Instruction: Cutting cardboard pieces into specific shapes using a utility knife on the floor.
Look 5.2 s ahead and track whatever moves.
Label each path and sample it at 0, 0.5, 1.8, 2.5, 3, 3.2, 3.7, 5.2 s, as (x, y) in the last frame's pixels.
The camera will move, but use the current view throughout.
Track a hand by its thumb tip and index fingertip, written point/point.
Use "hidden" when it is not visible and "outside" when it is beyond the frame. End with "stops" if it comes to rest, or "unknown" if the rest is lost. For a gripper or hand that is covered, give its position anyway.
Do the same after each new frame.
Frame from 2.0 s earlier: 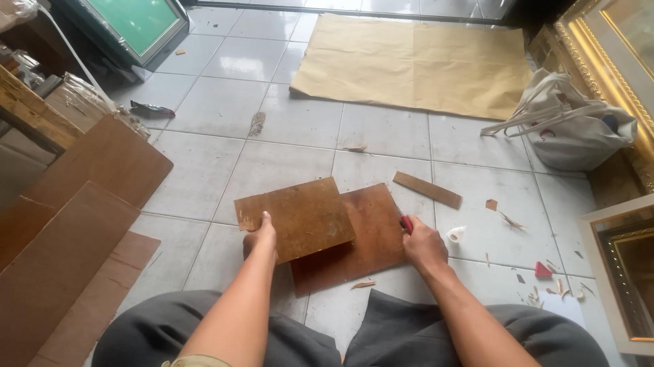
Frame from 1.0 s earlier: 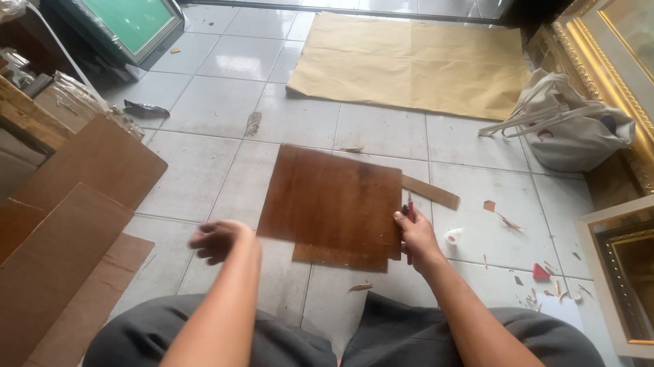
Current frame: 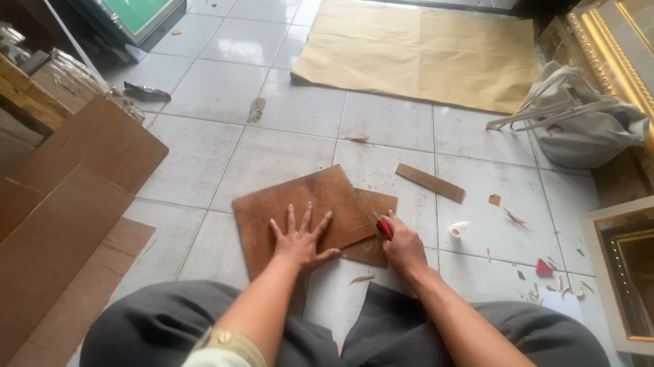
reddish-brown board: (302, 219) (297, 206) (318, 185) (302, 217) (297, 216) stops
red utility knife: (384, 227) (394, 229) (393, 209) (386, 212) (340, 165) (335, 165) (336, 176) (378, 259)
left hand: (337, 252)/(330, 215) (306, 247)/(329, 212) (373, 249)/(380, 271) (340, 249)/(332, 216) (347, 245)/(329, 207) (348, 243)/(329, 207) (341, 242)/(329, 210) (342, 248)/(325, 216)
right hand: (386, 239)/(383, 216) (387, 236)/(385, 224) (378, 213)/(377, 196) (373, 209)/(380, 216) (336, 169)/(342, 183) (333, 168)/(339, 177) (331, 180)/(342, 190) (372, 264)/(379, 288)

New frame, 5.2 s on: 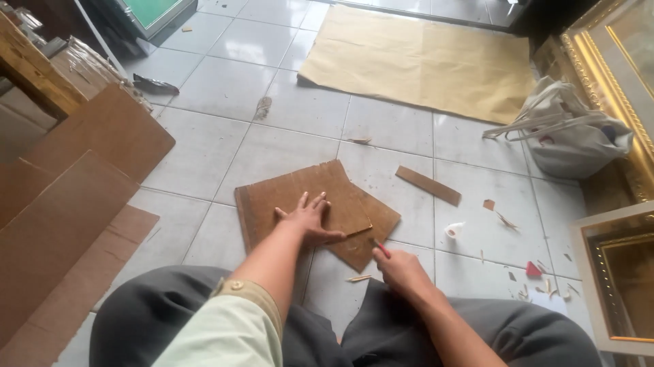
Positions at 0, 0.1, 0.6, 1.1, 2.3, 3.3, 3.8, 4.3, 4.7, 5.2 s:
reddish-brown board: (301, 206) (300, 213) (315, 193) (351, 173) (311, 209) (310, 207) (306, 193) (312, 188) (309, 123) (313, 185)
tan backing board: (368, 224) (368, 224) (368, 224) (368, 224) (368, 224) (371, 203) (373, 203) (382, 202) (363, 179) (377, 201)
red utility knife: (381, 249) (383, 238) (395, 205) (416, 194) (392, 208) (404, 199) (393, 208) (408, 195) (424, 185) (407, 207)
left hand: (346, 237)/(330, 206) (343, 231)/(325, 216) (267, 177)/(248, 194) (324, 163)/(307, 162) (271, 195)/(242, 211) (316, 255)/(335, 207) (309, 233)/(334, 200) (319, 226)/(343, 203) (302, 156)/(317, 120) (328, 217)/(354, 202)
right hand: (375, 253)/(380, 276) (374, 245)/(385, 264) (383, 209)/(382, 202) (410, 197)/(413, 188) (386, 215)/(391, 201) (391, 207)/(406, 189) (380, 226)/(391, 192) (389, 208)/(414, 180) (402, 180)/(407, 167) (399, 213)/(396, 198)

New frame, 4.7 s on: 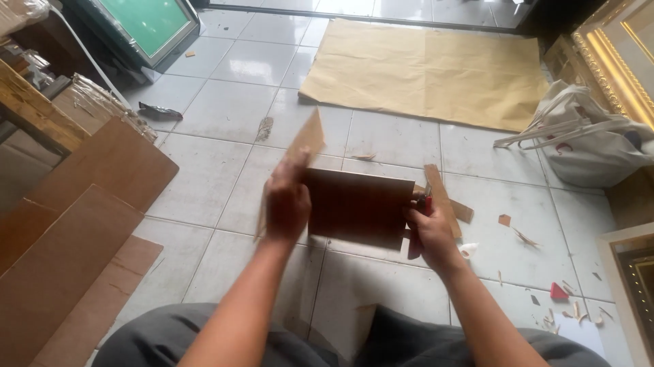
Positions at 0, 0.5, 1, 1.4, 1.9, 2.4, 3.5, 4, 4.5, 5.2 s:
reddish-brown board: (298, 153) (309, 213) (320, 227) (321, 228) (311, 231) (310, 232) (313, 233) (313, 235) (321, 239) (332, 202)
tan backing board: (358, 209) (375, 229) (379, 214) (371, 236) stops
red utility knife: (423, 212) (409, 230) (397, 240) (391, 211) (341, 186) (341, 189) (366, 257) (372, 273) (392, 238) (402, 235)
left hand: (295, 187)/(307, 150) (326, 246)/(353, 229) (346, 271)/(354, 231) (347, 269)/(348, 229) (347, 270)/(340, 225) (347, 268)/(337, 229) (346, 269)/(335, 232) (345, 268)/(335, 233) (308, 261)/(293, 229) (301, 194)/(290, 180)
right hand: (399, 207)/(404, 193) (402, 237)/(397, 221) (394, 245)/(390, 235) (382, 214)/(382, 212) (338, 189)/(347, 197) (337, 191)/(345, 196) (362, 261)/(375, 273) (366, 277)/(377, 291) (380, 253)/(392, 258) (378, 230)/(385, 226)

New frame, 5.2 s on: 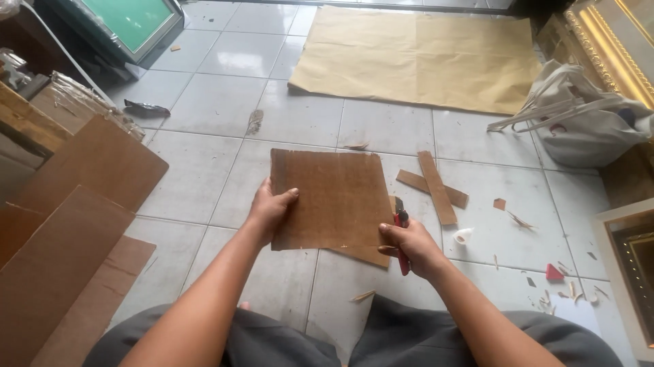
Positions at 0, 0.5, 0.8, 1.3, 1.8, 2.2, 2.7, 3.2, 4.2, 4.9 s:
reddish-brown board: (329, 200) (331, 195) (325, 203) (318, 223) (317, 231) (316, 226) stops
red utility knife: (402, 230) (419, 217) (441, 223) (407, 243) (378, 244) (388, 239) (384, 241) (384, 242) (340, 180) (341, 191)
narrow brown strip: hidden (405, 183) (442, 181) stops
left hand: (298, 193)/(286, 179) (305, 185)/(297, 176) (296, 193)/(288, 191) (288, 218)/(270, 218) (289, 231)/(250, 233) (347, 269)/(343, 228) (353, 261)/(347, 221) (350, 264)/(344, 218) (339, 259)/(334, 215) (338, 260)/(332, 215)
right hand: (377, 226)/(384, 221) (403, 207)/(405, 207) (428, 209)/(441, 208) (390, 240)/(394, 237) (385, 258)/(381, 231) (387, 252)/(387, 235) (384, 254)/(387, 235) (385, 256)/(388, 235) (335, 183)/(344, 193) (334, 195)/(347, 204)

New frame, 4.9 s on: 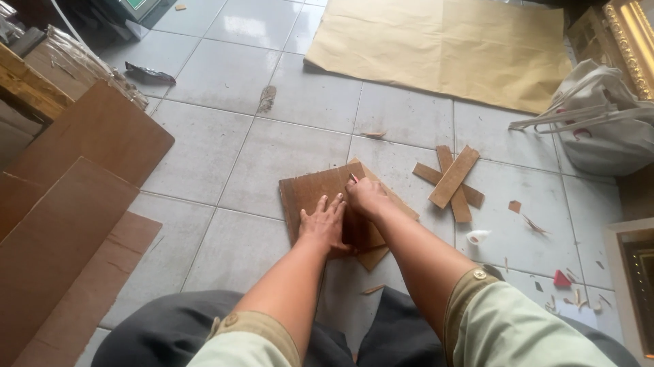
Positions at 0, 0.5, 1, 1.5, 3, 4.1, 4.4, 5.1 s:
reddish-brown board: (329, 211) (325, 209) (331, 215) (332, 215) (367, 190) (350, 193) (351, 205) (346, 203)
red utility knife: (354, 178) (361, 212) (372, 247) (382, 275) (400, 250) (429, 249) (431, 252) (391, 206)
left hand: (347, 249)/(343, 203) (347, 252)/(342, 205) (347, 253)/(342, 207) (350, 258)/(340, 211) (346, 196)/(337, 185) (332, 193)/(321, 188) (335, 206)/(314, 206) (359, 249)/(353, 211)
right hand: (348, 183)/(359, 193) (355, 217)/(369, 228) (367, 253)/(380, 264) (378, 279)/(384, 292) (398, 226)/(401, 218) (422, 255)/(435, 239) (420, 262)/(434, 249) (387, 207)/(383, 219)

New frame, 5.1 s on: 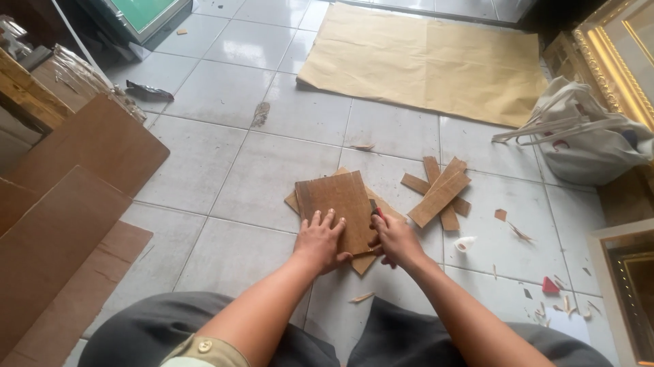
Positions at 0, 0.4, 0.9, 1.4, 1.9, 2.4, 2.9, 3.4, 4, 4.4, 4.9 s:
reddish-brown board: (335, 213) (332, 213) (334, 215) (332, 214) (332, 217) (336, 221) (340, 215) (362, 196) (320, 197) (332, 201) (341, 216)
red utility knife: (378, 214) (349, 176) (347, 180) (357, 230) (368, 270) (415, 252) hidden hidden (426, 272) (422, 264) (417, 259)
narrow brown strip: hidden hidden hidden hidden hidden hidden hidden hidden (449, 178) (446, 193) (446, 193)
left hand: (349, 257)/(342, 221) (347, 255)/(343, 220) (344, 254)/(335, 219) (343, 255)/(332, 222) (344, 255)/(331, 222) (340, 251)/(320, 214) (328, 230)/(302, 228) (349, 219)/(335, 203) (321, 212)/(295, 200) (326, 218)/(306, 206) (339, 237)/(314, 205)
right hand: (374, 216)/(372, 227) (344, 178)/(353, 192) (340, 185)/(352, 197) (350, 233)/(363, 249) (363, 271)/(375, 287) (408, 258)/(422, 257) (381, 238)/(388, 244) (390, 232)/(389, 235) (431, 207)/(429, 215) (416, 268)/(430, 253) (410, 262)/(418, 256)

